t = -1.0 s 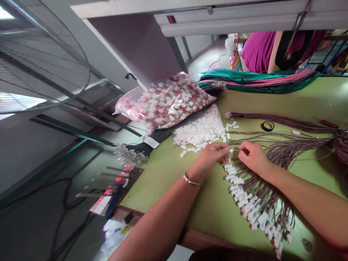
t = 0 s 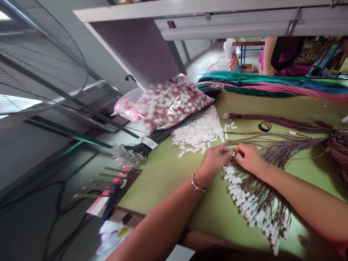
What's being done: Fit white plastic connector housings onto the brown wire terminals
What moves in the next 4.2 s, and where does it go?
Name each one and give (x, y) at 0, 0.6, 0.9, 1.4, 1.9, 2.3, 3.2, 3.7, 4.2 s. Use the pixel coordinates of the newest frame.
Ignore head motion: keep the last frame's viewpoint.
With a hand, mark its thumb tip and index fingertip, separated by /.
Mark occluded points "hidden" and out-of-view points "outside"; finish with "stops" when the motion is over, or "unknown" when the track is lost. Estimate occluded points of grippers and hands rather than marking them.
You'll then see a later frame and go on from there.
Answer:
white plastic connector housing: (233, 154) (233, 153) (234, 152) (233, 152) (231, 151) (233, 152) (232, 152) (235, 153) (242, 173)
brown wire with metal terminals: (236, 154) (236, 152) (237, 151) (236, 151) (234, 151) (236, 152) (237, 149) (238, 152) (249, 171)
left hand: (233, 153)/(231, 155) (233, 154)/(231, 155) (234, 153)/(233, 154) (231, 153)/(232, 156) (233, 151)/(228, 153) (236, 151)/(231, 154) (232, 152)/(232, 153) (236, 152)/(234, 155) (243, 174)/(244, 175)
right hand: (237, 154)/(238, 157) (238, 154)/(239, 156) (238, 153)/(239, 156) (238, 153)/(239, 155) (235, 154)/(235, 156) (238, 153)/(237, 155) (240, 152)/(240, 156) (239, 154)/(241, 156) (237, 143)/(237, 143)

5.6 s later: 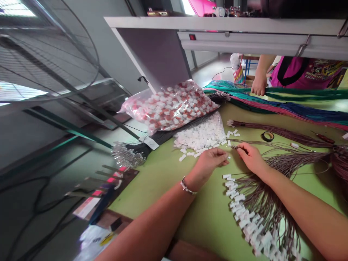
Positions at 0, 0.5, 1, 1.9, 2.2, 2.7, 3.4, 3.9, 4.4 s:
small bunch of brown wires with metal terminals: (240, 148) (237, 154) (241, 153) (241, 158) (241, 159) (241, 156) (241, 154) (242, 155) (240, 158)
left hand: (230, 155)/(227, 157) (229, 156)/(227, 158) (227, 156)/(226, 153) (232, 160)/(230, 158) (234, 162)/(232, 161) (234, 160)/(233, 149) (232, 161)/(233, 159) (233, 161)/(238, 159) (232, 158)/(232, 159)
right hand: (238, 150)/(236, 152) (232, 157)/(232, 157) (238, 154)/(241, 159) (239, 161)/(238, 164) (238, 163)/(238, 165) (239, 159)/(239, 162) (238, 159)/(242, 163) (238, 160)/(241, 163) (240, 159)/(234, 157)

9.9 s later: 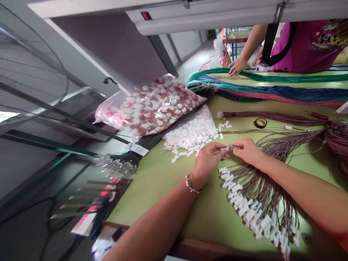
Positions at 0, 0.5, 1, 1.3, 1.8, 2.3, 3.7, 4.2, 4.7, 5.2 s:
small bunch of brown wires with metal terminals: (236, 146) (236, 147) (236, 148) (236, 147) (236, 147) (238, 137) (237, 145) stops
left hand: (229, 150)/(227, 149) (230, 152)/(229, 152) (230, 150)/(227, 151) (230, 152)/(228, 151) (228, 152)/(227, 152) (222, 145)/(220, 149) (222, 152)/(221, 146) stops
right hand: (234, 151)/(238, 155) (232, 152)/(236, 156) (233, 152)/(237, 156) (233, 152)/(237, 156) (232, 152)/(237, 156) (233, 143)/(231, 140) (235, 149)/(239, 152) stops

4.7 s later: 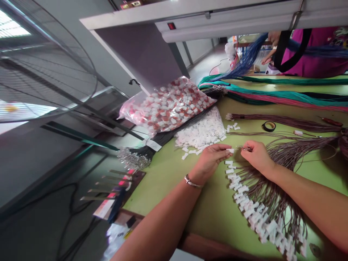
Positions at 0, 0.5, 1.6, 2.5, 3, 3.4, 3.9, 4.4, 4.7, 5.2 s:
white plastic connector housing: hidden hidden hidden hidden hidden (229, 151) (231, 152) (232, 152) (235, 153) (236, 154)
left hand: (231, 152)/(231, 149) (232, 154)/(232, 149) (234, 155)/(237, 154) (220, 157)/(219, 161) (210, 153)/(214, 155) (228, 150)/(226, 147) (230, 152)/(231, 150) (232, 153)/(232, 152) (237, 154)/(234, 154) (238, 155)/(235, 156)
right hand: (244, 152)/(246, 155) (243, 153)/(246, 155) (241, 155)/(245, 157) (238, 148)/(237, 148) (237, 150)/(244, 155) (241, 150)/(243, 155) (242, 153)/(243, 156) (242, 155)/(243, 158) stops

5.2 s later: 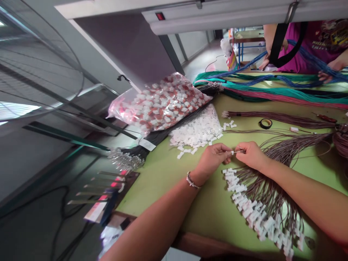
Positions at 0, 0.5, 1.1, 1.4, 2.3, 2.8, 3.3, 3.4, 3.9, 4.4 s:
white plastic connector housing: (232, 152) (240, 178) hidden hidden hidden hidden hidden hidden hidden hidden
white plastic connector housing: hidden hidden hidden (225, 151) (224, 151) (230, 151) (232, 152) (232, 153) (229, 148) (231, 152)
small bunch of brown wires with metal terminals: (240, 151) (245, 138) (239, 145) (236, 147) (238, 146) (237, 148) (238, 148) (238, 148) (239, 145) (239, 149)
left hand: (234, 153)/(231, 154) (238, 170)/(238, 172) (208, 145)/(211, 147) (223, 149)/(225, 144) (226, 149)/(226, 150) (232, 152)/(230, 153) (233, 153)/(231, 155) (233, 152)/(232, 154) (232, 151)/(231, 148) (230, 153)/(236, 151)
right hand: (238, 155)/(240, 158) (238, 143)/(238, 147) (234, 149)/(234, 149) (233, 150)/(234, 156) (237, 148)/(241, 154) (234, 152)/(239, 157) (236, 152)/(239, 155) (236, 151)/(239, 155) (238, 148)/(240, 152) (236, 152)/(240, 155)

